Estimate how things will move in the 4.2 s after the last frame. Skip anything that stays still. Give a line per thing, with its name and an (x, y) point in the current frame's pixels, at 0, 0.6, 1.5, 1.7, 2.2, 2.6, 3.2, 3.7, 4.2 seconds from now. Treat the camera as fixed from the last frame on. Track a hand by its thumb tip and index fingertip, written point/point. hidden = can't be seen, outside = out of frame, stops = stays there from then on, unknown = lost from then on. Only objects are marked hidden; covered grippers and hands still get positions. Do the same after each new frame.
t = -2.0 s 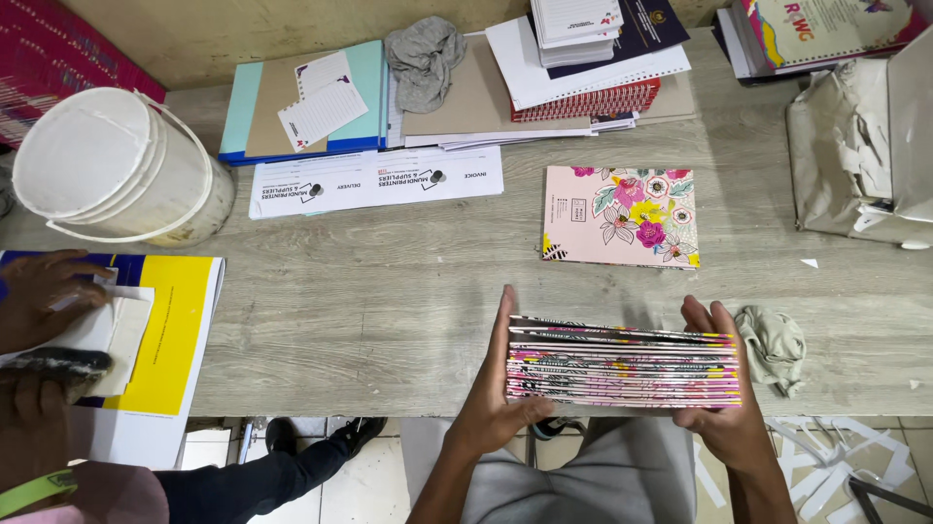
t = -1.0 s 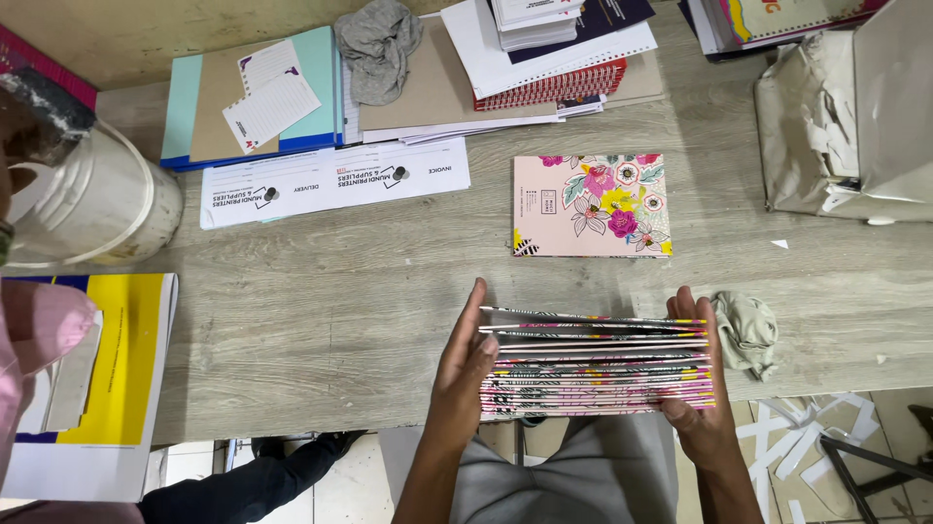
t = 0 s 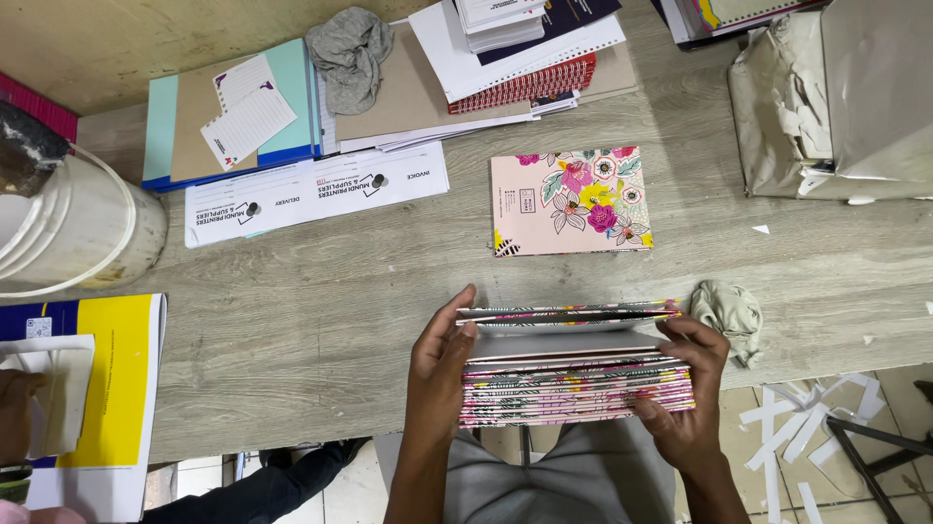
left hand: (471, 326)/(472, 291) (472, 330)/(479, 309) (473, 370)/(465, 305) (477, 370)/(460, 305) (478, 342)/(477, 304) (472, 376)/(478, 322) (503, 396)/(477, 346) (522, 397)/(491, 341) (517, 358)/(477, 321)
right hand: (647, 400)/(667, 349) (643, 419)/(692, 349) (646, 404)/(678, 286) (640, 395)/(678, 284) (641, 402)/(683, 293) (644, 392)/(668, 308) (656, 354)/(643, 316) (670, 398)/(665, 318) (642, 320)/(643, 307)

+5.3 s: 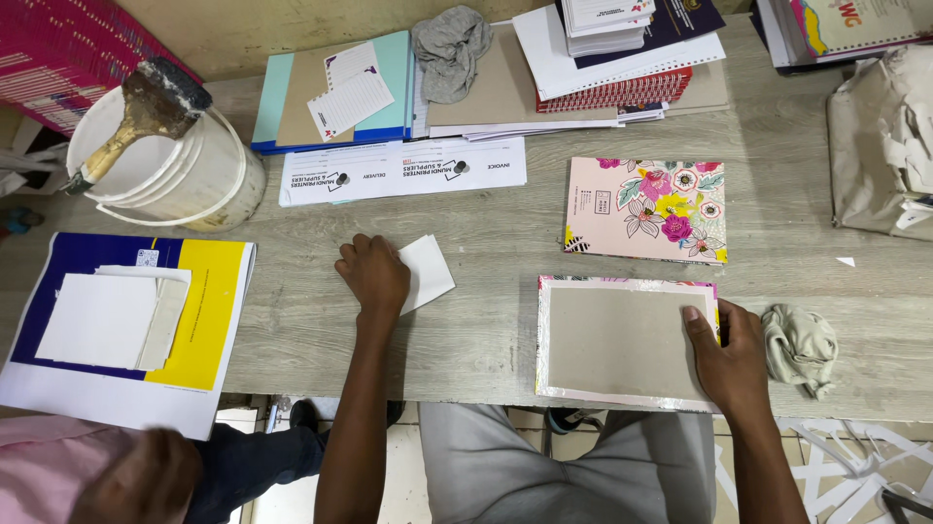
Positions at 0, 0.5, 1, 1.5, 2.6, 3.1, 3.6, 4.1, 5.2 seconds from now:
stack of floral cover boards: (625, 344) (640, 299) stops
grey cover board with floral edges: (625, 342) (632, 352) (632, 352) (632, 352) (632, 352) (632, 352) (632, 352) (640, 338) (658, 358)
white paper sheet: (423, 272) (469, 319) (539, 411) (548, 424) (612, 428) (650, 445) (639, 367) (635, 344) (647, 360)
left hand: (383, 261)/(389, 257) (429, 293)/(441, 300) (523, 348)/(523, 356) (542, 362)/(539, 365) (611, 406)/(597, 364) (522, 424)/(513, 421) (540, 305)/(521, 325) (572, 304)/(540, 279) (550, 316)/(530, 278)
right hand: (693, 311)/(704, 302) (634, 330)/(630, 311) (591, 393)/(577, 389) (590, 421)/(576, 418) (640, 413)/(635, 403) (747, 444)/(737, 434) (744, 316)/(745, 334) (711, 308)/(717, 290) (727, 311)/(750, 287)

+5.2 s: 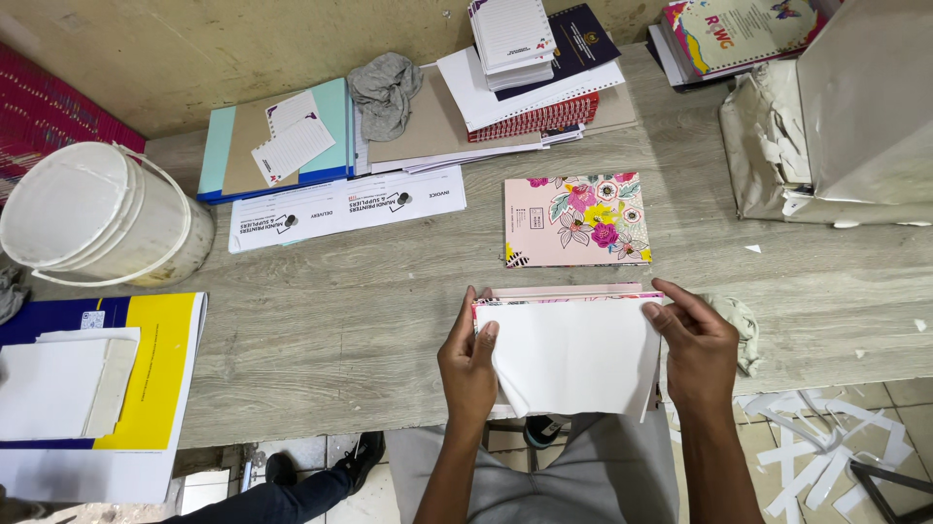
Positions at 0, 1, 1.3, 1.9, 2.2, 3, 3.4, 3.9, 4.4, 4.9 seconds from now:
grey cover board with floral edges: (570, 354) (573, 361) (581, 368) (589, 381) (583, 388) (582, 384) (549, 353) (576, 330) (569, 334) (552, 326)
white paper sheet: (570, 358) (572, 365) (579, 373) (593, 384) (587, 392) (588, 386) (558, 350) (582, 332) (577, 342) (572, 344)
crumpled pale grey-green rag: (739, 332) (739, 332) (739, 332) (739, 332) (739, 332) (739, 332) (739, 332) (739, 332) (698, 313) (556, 294)
left hand: (489, 330)/(468, 296) (493, 328)/(485, 301) (490, 333)/(491, 309) (493, 343)/(503, 327) (486, 343)/(472, 386) (501, 349)/(467, 391) (470, 333)/(463, 359) (495, 368)/(505, 357) (601, 418)/(567, 352) (597, 421)/(594, 391)
right hand: (646, 306)/(662, 282) (661, 308)/(661, 315) (677, 316)/(675, 318) (689, 323)/(690, 325) (685, 326)/(685, 329) (688, 324)/(686, 329) (640, 361)/(634, 364) (645, 378)/(651, 386) (696, 335)/(714, 300) (598, 331)/(575, 314)

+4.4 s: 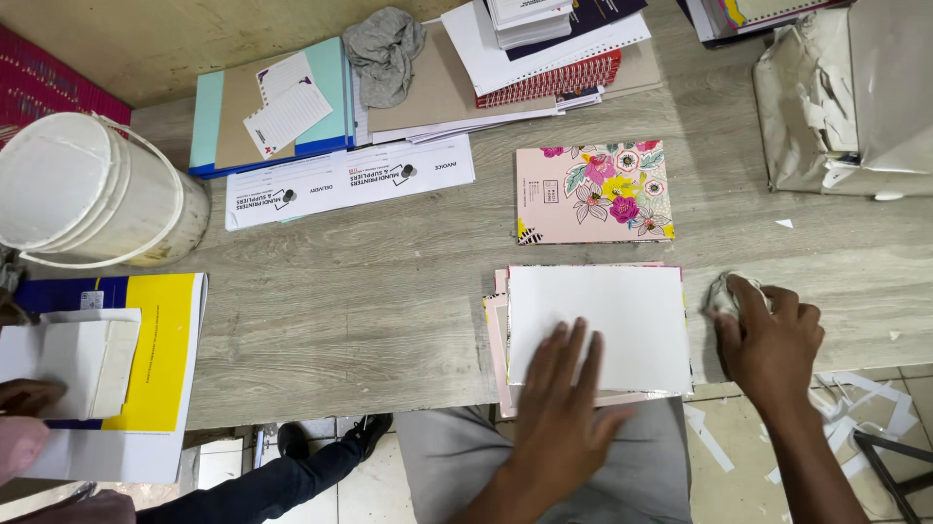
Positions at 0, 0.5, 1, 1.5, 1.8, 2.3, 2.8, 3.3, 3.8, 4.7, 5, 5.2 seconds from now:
grey cover board with floral edges: (598, 329) (590, 329) (595, 324) (591, 325) (589, 329) (589, 325) (623, 325) (604, 328) (602, 331) (594, 341) (580, 335) (580, 331)
white paper sheet: (598, 329) (590, 329) (595, 324) (591, 325) (589, 329) (589, 325) (623, 325) (604, 328) (602, 331) (594, 341) (580, 335) (580, 331)
crumpled pale grey-green rag: (730, 298) (562, 268) (537, 255) (457, 257) (438, 261) (426, 270) (443, 339) (452, 350) (474, 333) (671, 352) (551, 355) (577, 336)
left hand: (623, 409)/(587, 339) (618, 412)/(613, 379) (614, 395)/(623, 383) (612, 381)/(616, 377) (610, 380)/(612, 373) (604, 379)/(610, 375) (628, 412)/(631, 414) (609, 414)/(615, 417) (601, 421)/(623, 399) (599, 411)/(605, 369) (496, 297)/(529, 278) (483, 285)/(531, 277)
right hand: (720, 317)/(741, 280) (616, 313)/(592, 295) (595, 302)/(568, 287) (546, 304)/(520, 292) (539, 297)/(506, 283) (529, 301)/(499, 292) (553, 372)/(521, 365) (569, 386)/(538, 384) (557, 356)/(526, 361) (677, 344)/(727, 309) (564, 393)/(559, 365) (598, 391)/(588, 362)

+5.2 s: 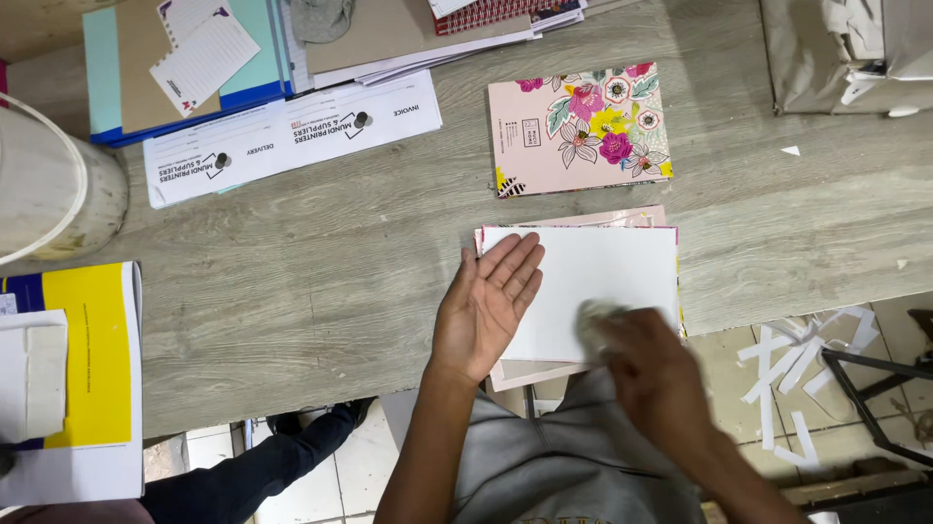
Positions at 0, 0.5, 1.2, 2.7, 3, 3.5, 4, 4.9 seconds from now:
grey cover board with floral edges: (579, 294) (576, 293) (585, 292) (584, 302) (585, 301) (586, 300) (581, 297) (572, 130)
white paper sheet: (579, 294) (576, 293) (585, 292) (584, 302) (585, 301) (586, 300) (581, 297) (572, 130)
crumpled pale grey-green rag: (601, 326) (661, 276) (621, 295) (585, 235) (595, 355) (727, 245) (722, 265) (722, 265)
left hand: (465, 251)/(518, 237) (471, 255)/(515, 238) (488, 254)/(515, 233) (494, 322)/(523, 288) (467, 322)/(510, 285) (439, 332)/(484, 287) (480, 257)/(477, 217) (496, 101)/(458, 102)
right hand: (601, 358)/(589, 328) (650, 297)/(668, 277) (613, 308)/(624, 288) (577, 246)/(599, 235) (589, 367)/(609, 335) (729, 236)/(769, 185) (669, 287)/(668, 262) (645, 118)/(672, 114)

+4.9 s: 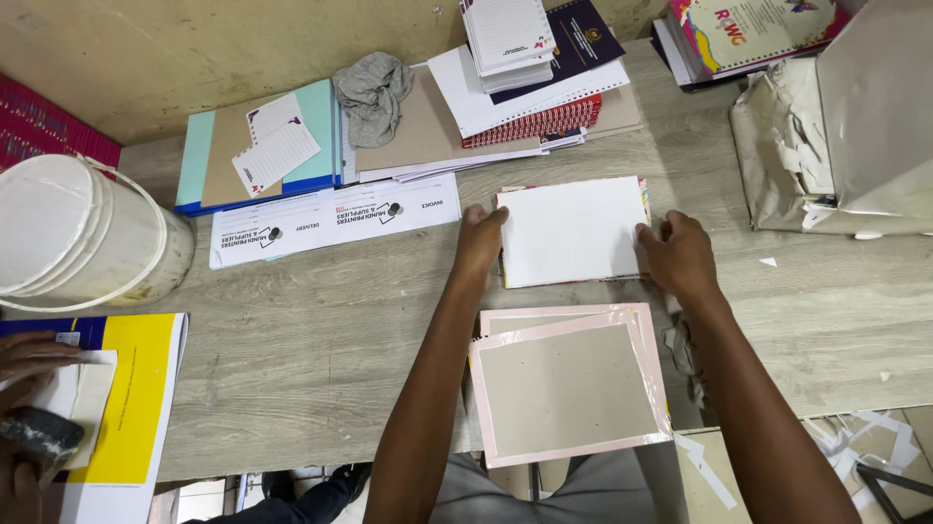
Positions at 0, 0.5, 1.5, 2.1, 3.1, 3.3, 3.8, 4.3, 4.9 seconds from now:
stack of floral cover boards: (569, 386) (569, 386) (569, 386) (563, 388) (564, 447) (566, 462) (561, 418) (548, 384) (549, 386)
pink floral notebook covers: (573, 233) (592, 228) (583, 235) hidden hidden hidden hidden hidden hidden
left hand: (507, 204)/(476, 201) (524, 232)/(528, 194) (506, 216)/(501, 190) (499, 392)/(482, 351) (495, 446)/(480, 412) (497, 459)/(480, 422) (472, 464)/(447, 386) (483, 431)/(436, 344) (448, 429)/(426, 343)
right hand: (635, 227)/(661, 224) (658, 245)/(675, 208) (656, 225)/(666, 193) (623, 371)/(660, 335) (640, 441)/(656, 405) (644, 454)/(658, 421) (631, 450)/(647, 377) (598, 433)/(649, 327) (609, 445)/(655, 335)

